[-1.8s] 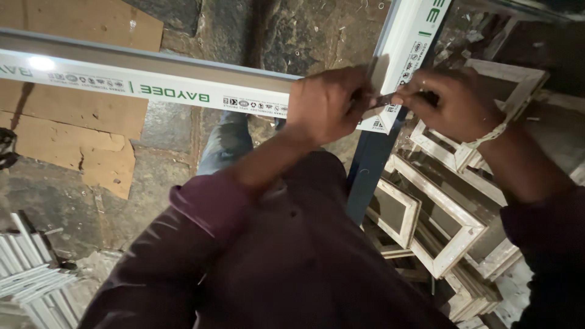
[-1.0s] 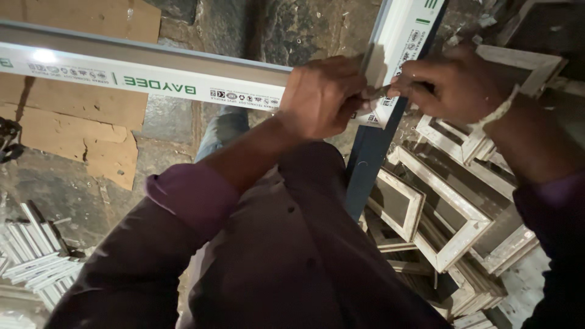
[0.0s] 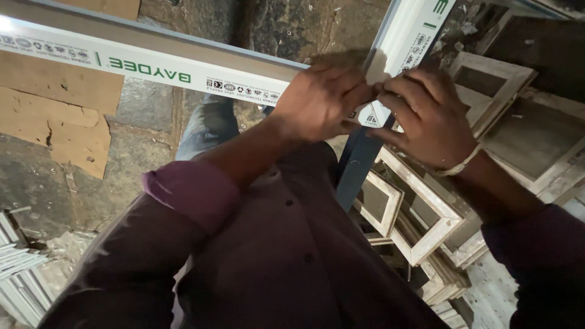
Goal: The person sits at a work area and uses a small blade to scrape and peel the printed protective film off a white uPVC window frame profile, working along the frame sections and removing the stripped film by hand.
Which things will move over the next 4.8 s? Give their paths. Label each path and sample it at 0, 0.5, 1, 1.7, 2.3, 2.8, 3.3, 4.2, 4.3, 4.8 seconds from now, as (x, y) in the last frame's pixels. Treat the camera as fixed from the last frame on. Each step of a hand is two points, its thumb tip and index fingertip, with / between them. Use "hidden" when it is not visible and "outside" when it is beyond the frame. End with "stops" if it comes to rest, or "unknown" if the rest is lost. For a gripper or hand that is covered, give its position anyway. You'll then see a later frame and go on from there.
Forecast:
small metal blade: (377, 90) (378, 91) (385, 92) (375, 89) (368, 89) (367, 90) (368, 87) (356, 102) hidden hidden
left hand: (364, 127)/(372, 86) (369, 126)/(371, 91) (375, 95)/(382, 83) (361, 104)/(388, 71) (374, 92)/(389, 23) (373, 92)/(387, 23) (370, 92)/(408, 31) (369, 76)/(368, 35) (371, 94)/(375, 64) (361, 102)/(376, 87)
right hand: (371, 135)/(383, 93) (374, 112)/(386, 100) (397, 100)/(397, 80) (380, 117)/(388, 87) (369, 128)/(376, 89) (370, 130)/(376, 92) (367, 128)/(375, 89) (367, 129)/(363, 96) (367, 129)/(367, 97) (373, 120)/(371, 101)

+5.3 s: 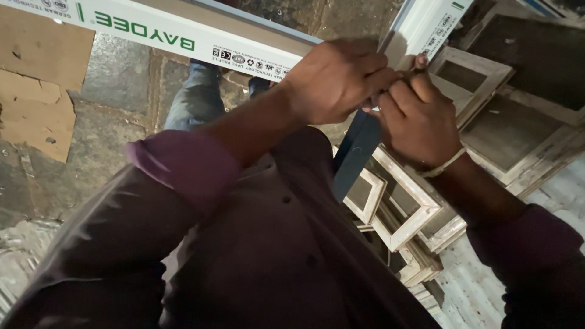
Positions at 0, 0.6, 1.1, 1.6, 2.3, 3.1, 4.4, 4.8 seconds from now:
small metal blade: hidden (397, 87) (386, 87) (386, 86) (384, 90) (381, 93) (386, 98) (382, 98)
left hand: (372, 98)/(385, 72) (375, 107)/(388, 78) (362, 114)/(373, 86) (371, 114)/(376, 88) (369, 106)/(372, 95) (368, 103)/(370, 91) (374, 124)/(371, 102) (364, 114)/(366, 100)
right hand: (374, 109)/(384, 99) (389, 126)/(410, 78) (398, 112)/(400, 84) (410, 83)/(406, 75) (403, 88)/(403, 82) (395, 87)/(419, 82) (401, 84)/(406, 90) (397, 95)/(399, 89)

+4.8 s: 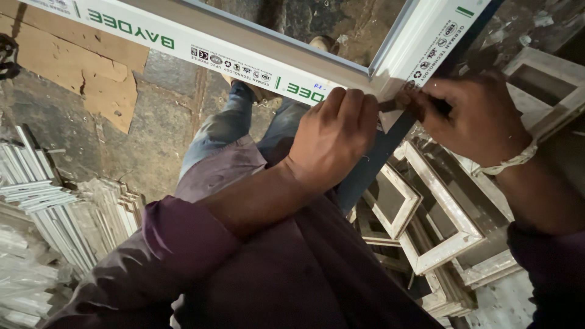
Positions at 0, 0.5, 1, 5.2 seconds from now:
left hand: (362, 121)/(364, 106) (358, 120)/(365, 89) (353, 113)/(365, 93) unknown

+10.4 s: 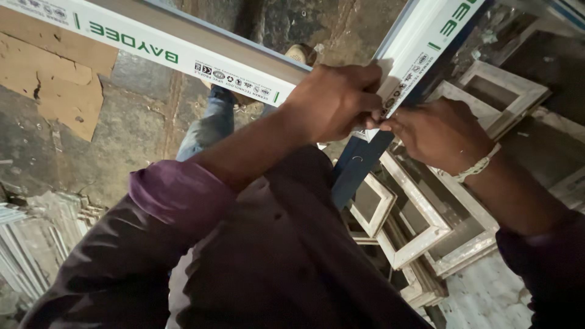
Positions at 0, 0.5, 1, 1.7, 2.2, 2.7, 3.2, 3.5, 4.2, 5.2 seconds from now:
small metal blade: (378, 123) (384, 119) (374, 150) (375, 125) (376, 131) (380, 125) (381, 123) (374, 127) hidden (374, 117)
left hand: (379, 117)/(374, 111) (373, 121)/(368, 110) (371, 129)/(391, 90) (367, 133)/(375, 103) (371, 131)/(366, 121) (373, 123)/(374, 111) (375, 127)/(377, 105) (378, 117)/(377, 104) (384, 118)/(396, 100) (378, 100)/(385, 84)
right hand: (388, 122)/(388, 121) (390, 112)/(394, 116) (381, 144)/(375, 144) (391, 127)/(392, 115) (391, 127)/(414, 125) (389, 122)/(412, 116) (394, 124)/(398, 116) (389, 125)/(402, 116) (390, 116)/(368, 98) (397, 123)/(386, 118)

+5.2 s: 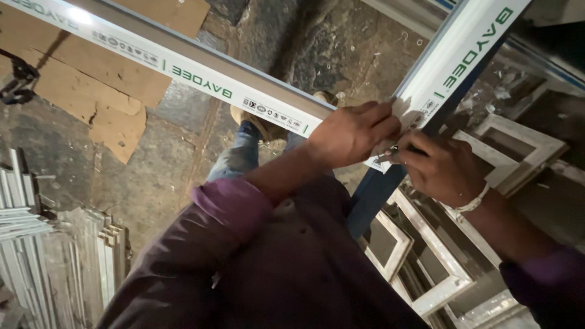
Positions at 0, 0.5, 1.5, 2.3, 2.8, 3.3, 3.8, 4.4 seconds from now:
small metal blade: (384, 156) (385, 160) (386, 163) (382, 164) (381, 163) (393, 199) (383, 168) hidden
left hand: (387, 141)/(393, 126) (395, 142)/(415, 115) (396, 142)/(411, 120) (397, 142)/(415, 118) (395, 142)/(411, 119) (389, 134)/(418, 117) (396, 132)/(418, 112) (364, 175)/(386, 156)
right hand: (407, 163)/(395, 158) (408, 168)/(392, 161) (399, 167)/(396, 168) (402, 164)/(400, 162) (401, 165)/(394, 164) (407, 196)/(392, 188) (390, 165)/(403, 166) (389, 140)/(395, 132)

